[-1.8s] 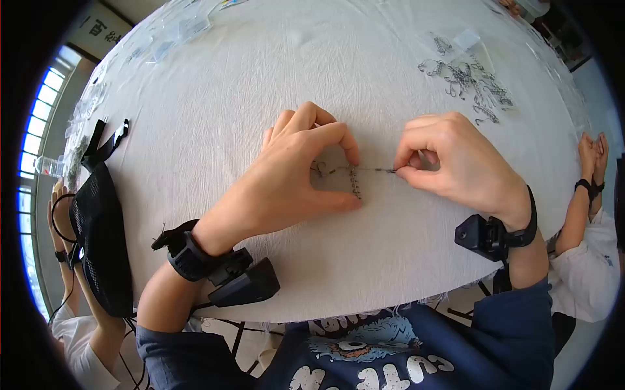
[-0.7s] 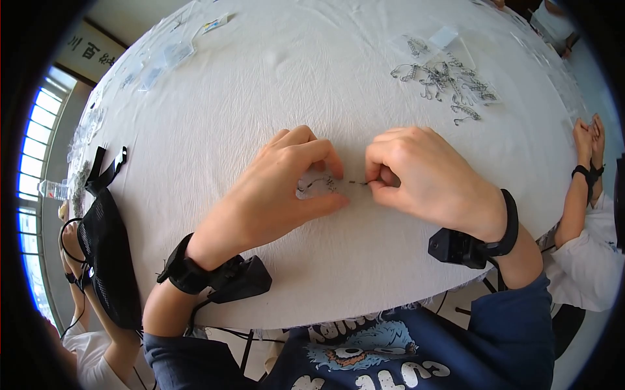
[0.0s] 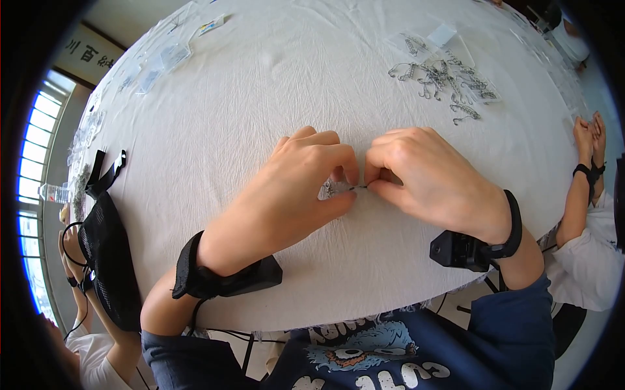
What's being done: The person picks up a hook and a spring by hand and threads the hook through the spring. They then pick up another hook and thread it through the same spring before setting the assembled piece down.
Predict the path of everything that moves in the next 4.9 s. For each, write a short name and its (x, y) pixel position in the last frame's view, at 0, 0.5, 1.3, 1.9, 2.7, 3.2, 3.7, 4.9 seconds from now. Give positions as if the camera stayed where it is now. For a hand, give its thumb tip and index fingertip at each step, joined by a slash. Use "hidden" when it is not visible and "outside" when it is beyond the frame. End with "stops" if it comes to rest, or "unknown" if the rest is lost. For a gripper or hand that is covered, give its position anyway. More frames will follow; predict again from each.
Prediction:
metal spring with fishing hooks on line: (339, 188) (345, 190) (338, 193) (327, 205) (320, 205) (345, 209) (346, 209) (336, 198)
left hand: (343, 194)/(345, 181) (347, 188)/(349, 175) (349, 189)/(351, 176) (326, 185)/(333, 181) (313, 189)/(311, 189) (313, 198)/(323, 186) (333, 200)/(331, 197) outside
right hand: (382, 182)/(382, 177) (376, 188)/(377, 183) (379, 196)/(377, 191) (380, 194)/(379, 194) (375, 192)/(376, 191) (373, 193)/(374, 187) (380, 191)/(380, 186) (380, 192)/(391, 188)

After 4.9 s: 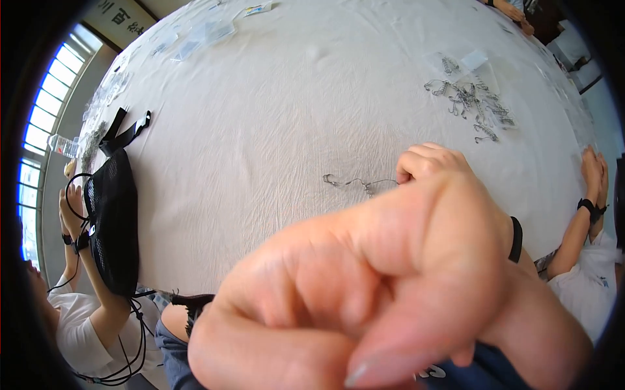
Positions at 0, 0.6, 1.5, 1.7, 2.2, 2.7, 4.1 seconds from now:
metal spring with fishing hooks on line: (368, 186) (369, 189) (384, 185) (384, 185) (384, 185) stops
right hand: (409, 187)/(419, 185) (410, 189)/(422, 186) (427, 181)/(434, 178) (427, 181)/(436, 176) (428, 173)/(429, 164) (384, 186)/(387, 168) (390, 188)/(397, 189)

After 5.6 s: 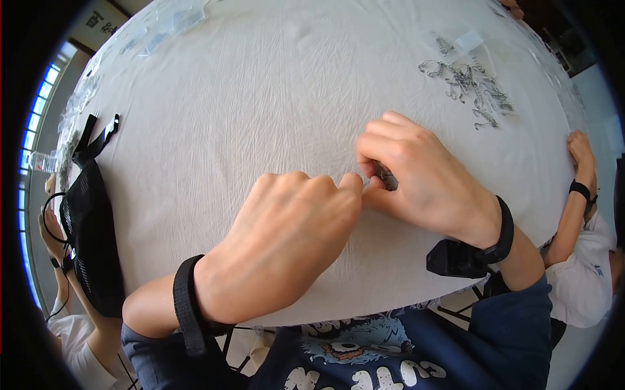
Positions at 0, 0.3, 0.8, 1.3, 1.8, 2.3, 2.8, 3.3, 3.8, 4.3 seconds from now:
metal spring with fishing hooks on line: (377, 175) (378, 174) (379, 175) (379, 176) (384, 179) (385, 184) (387, 181) (384, 182) (393, 188) (389, 197)
left hand: (330, 209)/(329, 205) (332, 209)/(331, 204) (333, 211)/(330, 207) (331, 213)/(328, 209) (331, 211)/(330, 206) (324, 214)/(330, 206) (324, 221)/(323, 209) (344, 206)/(351, 188) (382, 174)/(379, 164) (388, 178)/(383, 165)
right hand: (374, 180)/(380, 171) (375, 183)/(378, 172) (373, 185)/(382, 175) (369, 183)/(381, 172) (368, 184)/(384, 172) (409, 163)/(406, 149) (432, 171)/(436, 166) (428, 170)/(432, 165) (432, 171)/(431, 166) (429, 173)/(429, 170)

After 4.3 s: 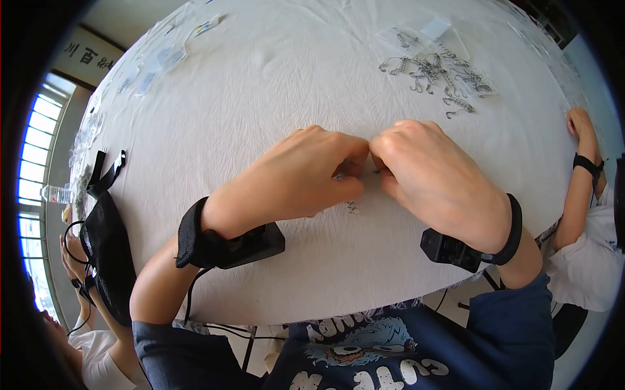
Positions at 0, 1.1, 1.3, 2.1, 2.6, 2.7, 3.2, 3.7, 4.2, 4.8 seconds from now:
metal spring with fishing hooks on line: (352, 200) (341, 189) (341, 189) (339, 183) (339, 186) (339, 186) (323, 173) (318, 170) (315, 169) (316, 163)
left hand: (348, 183)/(344, 171) (297, 222)/(296, 212) (298, 219)/(299, 212) (302, 223)/(292, 218) (301, 217)/(295, 213) (300, 218)/(295, 213) (280, 169)/(286, 166) (299, 168)/(302, 177) (300, 169)/(301, 177) (302, 172)/(301, 172)
right hand: (390, 171)/(390, 169) (388, 168)/(396, 169) (388, 169)/(395, 166) (344, 184)/(340, 177) (355, 198)/(369, 186) (353, 200)/(369, 190) (336, 188)/(352, 185) (325, 184)/(345, 183) (318, 186)/(339, 195) (320, 179)/(340, 188)

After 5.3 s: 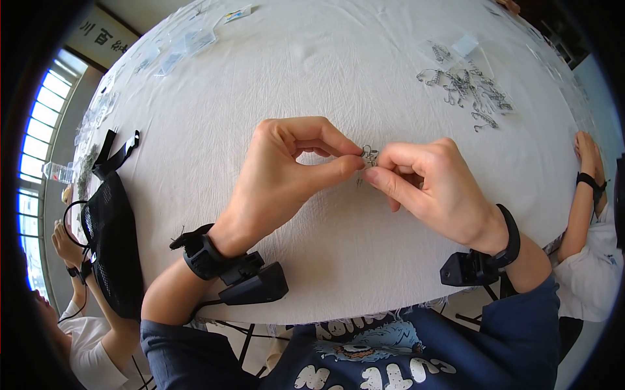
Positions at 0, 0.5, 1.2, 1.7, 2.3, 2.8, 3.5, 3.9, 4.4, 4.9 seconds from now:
metal spring with fishing hooks on line: (369, 158) (370, 163) (368, 159) (372, 160) (367, 157) (352, 159) (348, 154) (349, 147) (349, 166) (349, 174)
left hand: (350, 166)/(355, 161) (346, 172)/(353, 168) (360, 164)/(362, 157) (363, 162)/(363, 160) (357, 156)/(359, 159) (340, 150)/(352, 149) (327, 149)/(344, 144) (336, 146)/(346, 141) (339, 167)/(337, 162) (343, 168)/(337, 166)
right hand: (370, 173)/(387, 187) (367, 176)/(388, 194) (366, 172)/(382, 188) (385, 155)/(381, 147) (389, 151)/(379, 146) (376, 175)/(360, 159) (376, 155)/(370, 157) (391, 136)/(387, 138) (390, 142)/(387, 145) (387, 143)/(387, 149)

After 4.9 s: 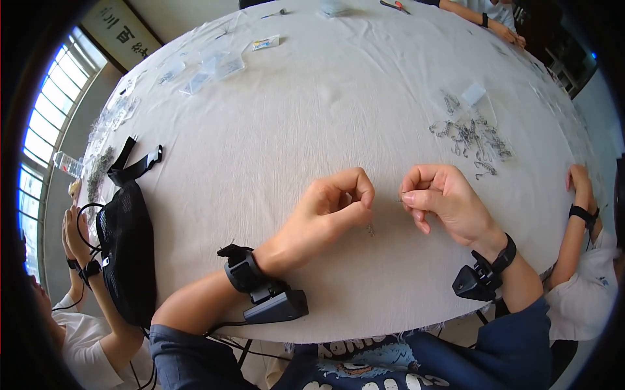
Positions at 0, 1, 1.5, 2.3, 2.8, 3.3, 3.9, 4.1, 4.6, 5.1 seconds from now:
metal spring with fishing hooks on line: (372, 219) (378, 203) (388, 205) (400, 202) (400, 203) (395, 207) (402, 197) (400, 197) (401, 200) (408, 203)
left hand: (368, 214)/(363, 213) (370, 199)/(366, 196) (384, 209)/(381, 203) (372, 219)/(386, 195) (378, 222)/(387, 200) (382, 220)/(386, 199) (380, 210)/(381, 191) (380, 209)/(379, 191) (375, 203)/(374, 186) (374, 203)/(363, 193)
right hand: (404, 195)/(403, 200) (404, 195)/(406, 199) (391, 217)/(384, 191) (406, 206)/(399, 195) (409, 205)/(400, 195) (403, 207)/(398, 200) (411, 193)/(405, 185) (408, 194)/(401, 184) (410, 192)/(401, 186) (412, 197)/(413, 196)

